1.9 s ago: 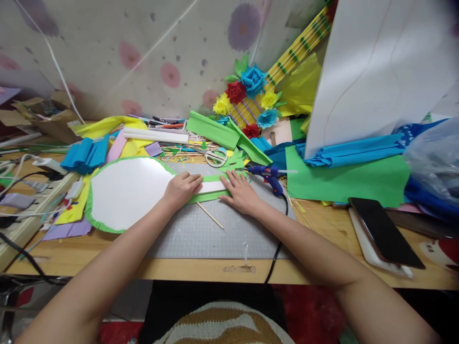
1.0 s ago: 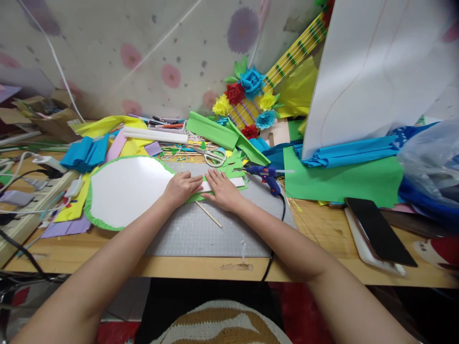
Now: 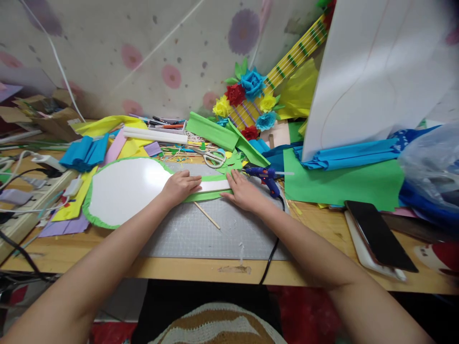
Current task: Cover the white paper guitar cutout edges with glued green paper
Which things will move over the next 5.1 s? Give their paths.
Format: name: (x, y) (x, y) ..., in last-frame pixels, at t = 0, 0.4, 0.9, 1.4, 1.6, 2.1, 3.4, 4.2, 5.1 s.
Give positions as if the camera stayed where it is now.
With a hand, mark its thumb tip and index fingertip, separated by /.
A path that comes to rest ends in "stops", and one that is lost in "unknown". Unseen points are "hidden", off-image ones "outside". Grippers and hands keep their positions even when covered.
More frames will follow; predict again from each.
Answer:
white guitar cutout with green paper edging: (148, 189) (150, 186) (148, 185) (150, 186) (150, 185) (162, 172) stops
blue hot glue gun: (265, 176) (265, 176) (265, 176) (264, 175) (266, 174) (285, 170) (221, 164) (220, 161) (211, 174)
left hand: (202, 187)/(202, 184) (199, 182)/(199, 181) (195, 184)/(196, 171) (187, 202)/(198, 179) (183, 194)/(193, 176) (193, 181)/(200, 165) (186, 182)/(188, 178) (185, 183)/(189, 175) (158, 172)/(159, 164)
right hand: (220, 194)/(227, 174) (228, 197)/(230, 182) (262, 184)/(274, 195) (256, 180)/(263, 176) (260, 178)/(265, 174) (277, 172)/(276, 172) (216, 172)/(221, 174) (214, 167)/(221, 173) (206, 183)/(210, 180)

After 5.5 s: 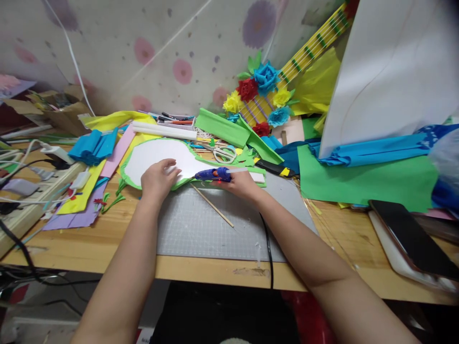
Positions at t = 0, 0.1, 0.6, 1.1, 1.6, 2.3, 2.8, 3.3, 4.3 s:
blue hot glue gun: (216, 175) (215, 175) (214, 177) (220, 173) (220, 173) (221, 171) (228, 168) (240, 170) (249, 177)
left hand: (177, 169)/(175, 163) (178, 170)/(176, 164) (175, 168)/(176, 164) (177, 168)/(178, 164) (186, 182)/(191, 165) stops
right hand: (211, 183)/(215, 178) (210, 184)/(214, 178) (209, 184)/(213, 178) (215, 181)/(220, 177) (215, 179)/(220, 175) (216, 178)/(221, 172) (222, 176)/(228, 173) (234, 176)/(239, 176) (246, 182)/(249, 179)

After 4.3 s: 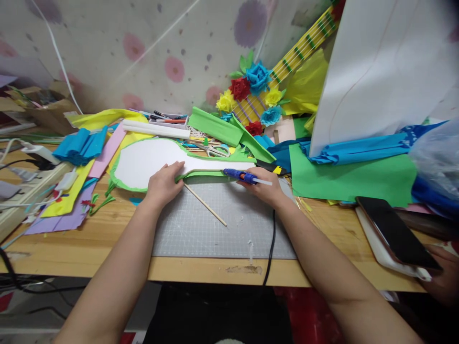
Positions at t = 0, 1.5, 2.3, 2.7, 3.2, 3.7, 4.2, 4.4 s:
blue hot glue gun: (242, 176) (246, 176) (243, 175) (242, 175) (247, 174) (255, 172) (261, 169) (261, 169)
right hand: (239, 181)/(242, 178) (245, 180)/(250, 178) (241, 178)/(246, 176) (240, 179)/(245, 176) (243, 178)/(249, 177) (249, 176)/(256, 176) (255, 174)/(262, 173) (256, 173)/(263, 173)

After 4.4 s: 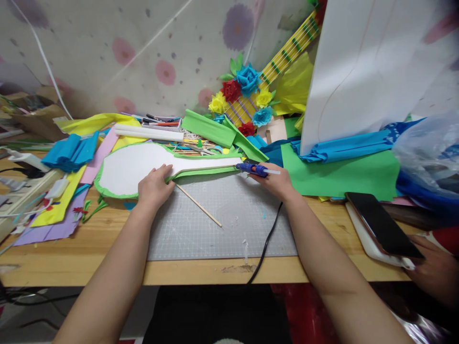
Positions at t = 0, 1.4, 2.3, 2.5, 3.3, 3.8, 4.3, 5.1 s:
blue hot glue gun: (254, 169) (264, 165) (268, 170) stops
left hand: (171, 181)/(171, 166) (161, 186)/(169, 171) (177, 183)/(179, 169) (178, 183)/(180, 171) (179, 181)/(181, 177) (181, 179)/(181, 178) stops
right hand: (249, 174)/(256, 173) (257, 169)/(260, 175) (233, 186)/(237, 174) (224, 192)/(225, 184) (225, 183)/(226, 184) stops

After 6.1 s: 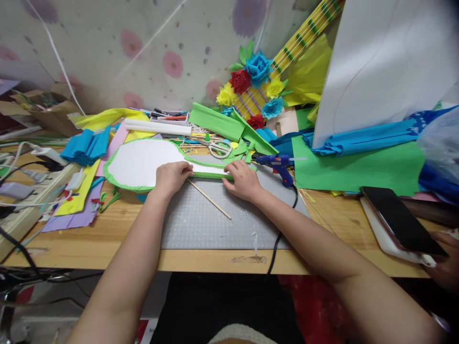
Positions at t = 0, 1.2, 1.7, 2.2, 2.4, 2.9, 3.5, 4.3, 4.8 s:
left hand: (192, 172)/(191, 170) (182, 181)/(179, 168) (179, 179)/(176, 181) (180, 179)/(177, 179) (179, 178)/(178, 180) (178, 177)/(177, 180) (177, 178)/(174, 173) (157, 165)/(160, 178) (179, 180)/(176, 167)
right hand: (223, 178)/(223, 173) (201, 175)/(202, 174) stops

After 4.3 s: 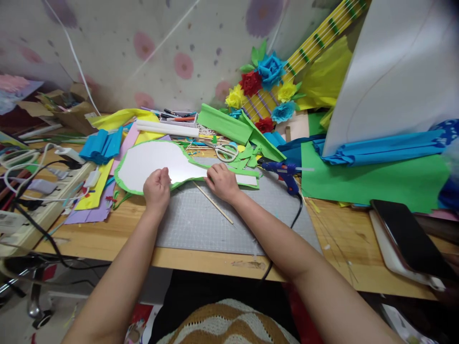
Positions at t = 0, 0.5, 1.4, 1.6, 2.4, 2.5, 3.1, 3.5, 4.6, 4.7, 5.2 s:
left hand: (165, 169)/(168, 181) (186, 182)/(183, 169) (172, 159)/(168, 174) (191, 179)/(186, 172) (194, 180)/(192, 170) (194, 180)/(193, 172) (194, 177)/(192, 173) (194, 177)/(191, 171) stops
right hand: (205, 178)/(207, 176) (205, 177)/(207, 176) (205, 177)/(207, 176) (205, 177)/(207, 175) (204, 177)/(207, 175) (204, 177)/(207, 175) (205, 176)/(207, 174) (203, 178)/(206, 175) (200, 177)/(206, 175) (200, 176)/(206, 175) (200, 174)/(208, 160)

